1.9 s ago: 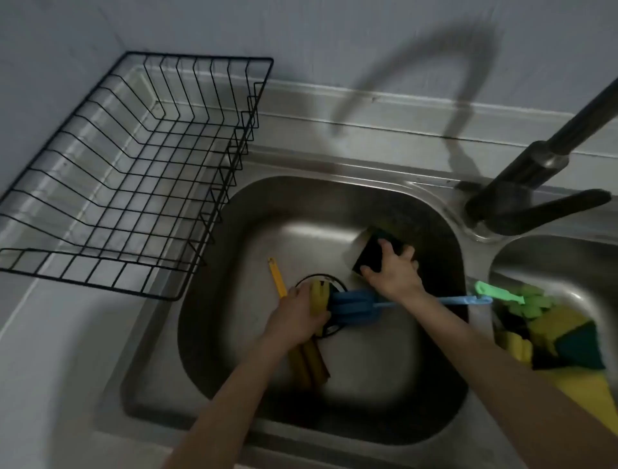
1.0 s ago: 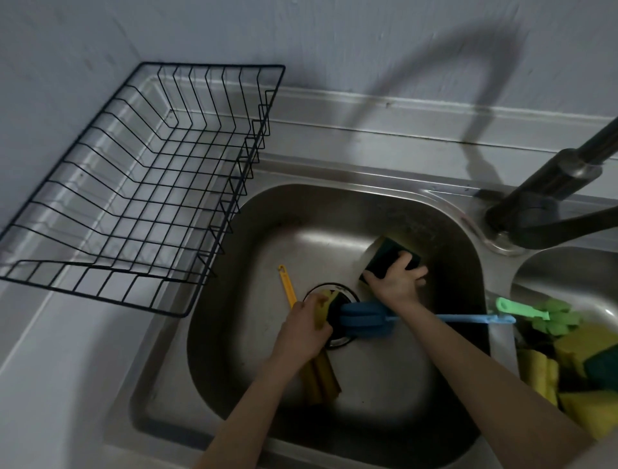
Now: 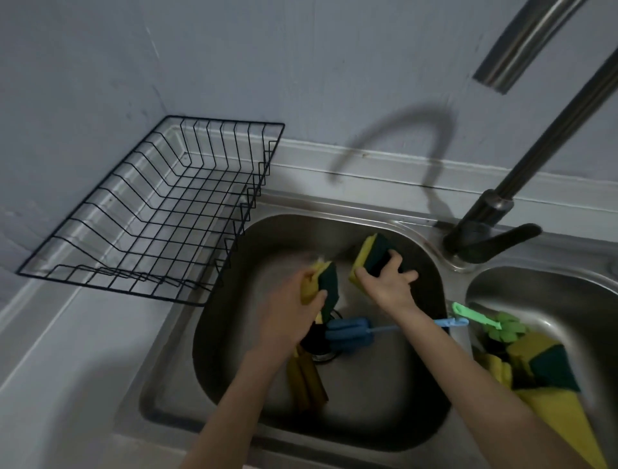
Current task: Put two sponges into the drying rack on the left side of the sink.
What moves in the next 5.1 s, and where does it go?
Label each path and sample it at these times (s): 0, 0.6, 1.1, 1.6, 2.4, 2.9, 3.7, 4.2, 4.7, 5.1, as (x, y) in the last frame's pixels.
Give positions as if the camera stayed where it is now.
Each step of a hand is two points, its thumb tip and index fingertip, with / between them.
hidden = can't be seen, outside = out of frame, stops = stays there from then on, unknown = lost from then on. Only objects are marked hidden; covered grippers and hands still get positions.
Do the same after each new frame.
yellow sponge with green scouring pad: (373, 257) (290, 186) (196, 160) (202, 160) (192, 163) (197, 159) stops
yellow sponge with green scouring pad: (321, 288) (204, 232) (119, 206) (165, 196) (177, 200) (169, 181) (181, 191) (176, 187) stops
left hand: (327, 286)/(319, 262) (170, 263)/(148, 232) (72, 220)/(55, 207) (139, 202)/(121, 196) (154, 201)/(139, 195) (147, 187)/(130, 176) (172, 185)/(181, 192) (157, 182)/(165, 180) (150, 197)/(142, 156) (252, 274)/(241, 220)
right hand: (357, 267)/(390, 245) (257, 213)/(300, 163) (164, 188)/(201, 138) (195, 181)/(208, 140) (195, 174)/(193, 140) (162, 180)/(175, 179) (195, 174)/(192, 165) (196, 167)/(189, 155) (205, 187)/(200, 156) (293, 273)/(290, 231)

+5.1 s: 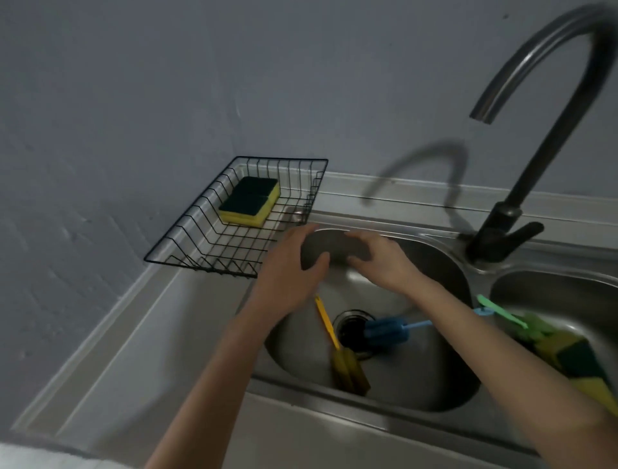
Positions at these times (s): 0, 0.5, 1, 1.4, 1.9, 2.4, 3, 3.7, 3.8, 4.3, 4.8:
yellow sponge with green scouring pad: (595, 393) (595, 393) (595, 393) (595, 393) (611, 431) outside (477, 299) (337, 222) (320, 205) (257, 207) (232, 219)
yellow sponge with green scouring pad: hidden (539, 384) (539, 384) (549, 375) (528, 364) (572, 302) (419, 281) (263, 241) (249, 235) (212, 232) (204, 232)
left hand: (327, 245)/(317, 212) (471, 313)/(452, 275) (564, 345)/(539, 311) (573, 382)/(546, 356) (547, 402)/(526, 353) (591, 315)/(553, 272) (426, 285)/(396, 251) (258, 239)/(233, 218) (245, 233)/(221, 213) (212, 227)/(183, 205) (207, 226)/(181, 209)
right hand: (347, 257)/(343, 229) (474, 302)/(457, 269) (560, 315)/(539, 287) (554, 368)/(540, 345) (555, 387)/(552, 355) (601, 297)/(583, 283) (465, 258)/(448, 250) (347, 201)/(343, 192) (334, 193)/(331, 181) (261, 211)/(270, 194) (236, 228)/(246, 215)

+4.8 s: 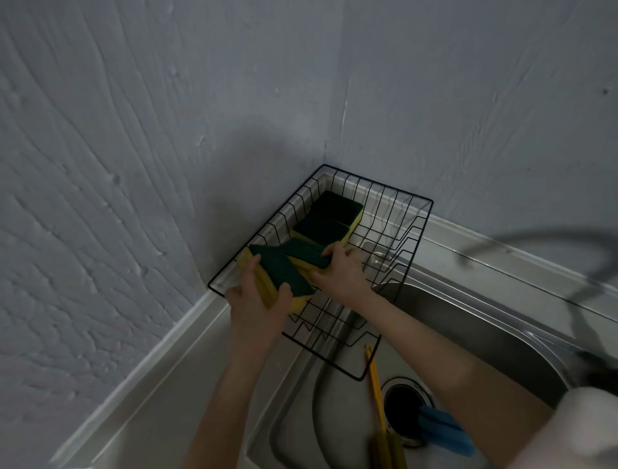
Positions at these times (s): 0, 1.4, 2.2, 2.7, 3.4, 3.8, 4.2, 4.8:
yellow sponge with green scouring pad: (278, 277) (277, 269) (280, 278) (287, 289) stops
left hand: (286, 278)/(260, 245) (295, 282)/(263, 262) (296, 291)/(285, 280) (370, 331)/(358, 293) outside outside outside outside
right hand: (311, 271)/(323, 253) (302, 278)/(306, 271) (310, 289)/(310, 276) (402, 352)/(404, 306) outside outside outside outside

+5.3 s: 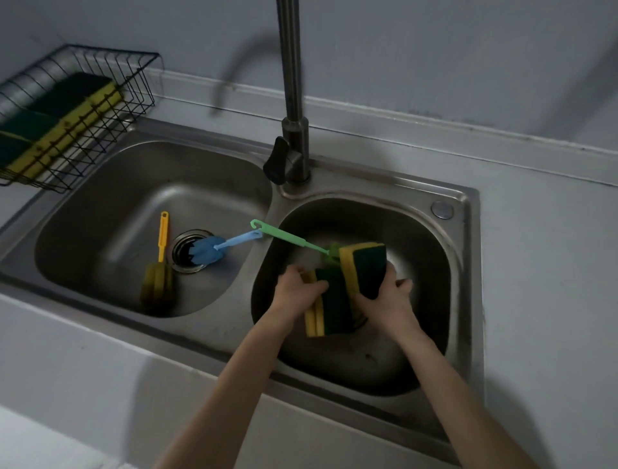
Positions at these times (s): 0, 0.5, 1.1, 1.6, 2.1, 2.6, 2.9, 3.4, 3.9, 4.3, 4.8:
yellow sponge with green scouring pad: (363, 270) (298, 215) (106, 147) (52, 94) (55, 57) (70, 63) stops
yellow sponge with green scouring pad: (327, 302) (260, 260) (86, 214) (13, 151) (13, 112) (37, 109) (41, 115) (41, 93) (54, 93) (39, 87) (37, 86)
left hand: (325, 281)/(308, 261) (231, 237)/(229, 220) (5, 176)/(5, 159) outside outside outside outside outside (10, 79)/(13, 77) (6, 83)/outside (13, 72)/(33, 67)
right hand: (348, 288)/(380, 253) (275, 246)/(315, 186) (76, 170)/(110, 114) (21, 106)/(51, 59) (37, 64)/(61, 35) (61, 69)/(76, 44) (62, 71)/(75, 47) (36, 69)/(64, 79) (54, 80)/(78, 80) (52, 60)/(68, 62) (99, 96)/(106, 94)

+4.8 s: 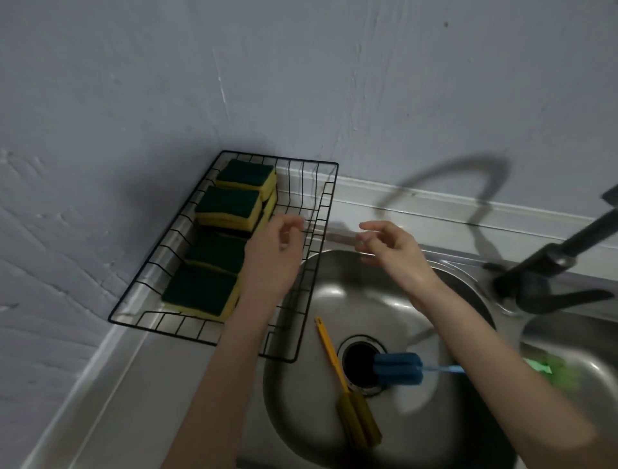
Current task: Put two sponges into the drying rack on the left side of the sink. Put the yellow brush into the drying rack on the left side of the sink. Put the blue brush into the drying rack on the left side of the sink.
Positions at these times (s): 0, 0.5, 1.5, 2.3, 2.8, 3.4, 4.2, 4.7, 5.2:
yellow sponge brush: (347, 391) (347, 391) (352, 376) (380, 293) (369, 253) (342, 173) (331, 183) stops
left hand: (299, 226)/(309, 216) (371, 336)/(369, 321) (365, 391)/(360, 388) (384, 350)/(387, 314) (345, 299)/(361, 258) (310, 193)/(312, 170) (308, 198)/(308, 178) (385, 223)/(387, 196) (418, 368)/(417, 332)
right hand: (367, 239)/(359, 231) (408, 328)/(401, 317) (367, 402)/(369, 379) (406, 301)/(402, 286) (417, 183)/(419, 196) (379, 143)/(378, 150) (357, 182)/(362, 176) (432, 242)/(430, 230) (458, 374)/(453, 379)

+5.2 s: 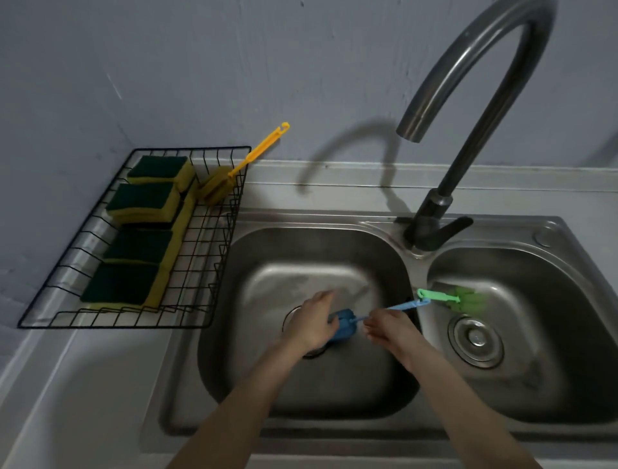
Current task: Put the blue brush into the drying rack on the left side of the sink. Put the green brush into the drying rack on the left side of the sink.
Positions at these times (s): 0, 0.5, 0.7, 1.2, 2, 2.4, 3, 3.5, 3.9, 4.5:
blue sponge brush: (365, 317) (368, 315) (366, 312) (348, 254) (244, 161) (249, 189) (244, 186) (235, 193) stops
left hand: (336, 315)/(336, 286) (342, 333)/(347, 306) (340, 337)/(343, 307) (335, 283)/(329, 256) (214, 186)/(206, 162) (221, 208)/(215, 185) (224, 208)/(216, 181) (318, 259)/(317, 222) (416, 298)/(406, 261) (441, 288)/(419, 277)
right hand: (371, 314)/(366, 318) (377, 303)/(371, 306) (371, 299)/(364, 303) (342, 230)/(344, 240) (261, 128)/(255, 138) (261, 162)/(257, 167) (271, 197)/(272, 195) (365, 252)/(359, 233) (451, 273)/(437, 258) (477, 305)/(465, 280)

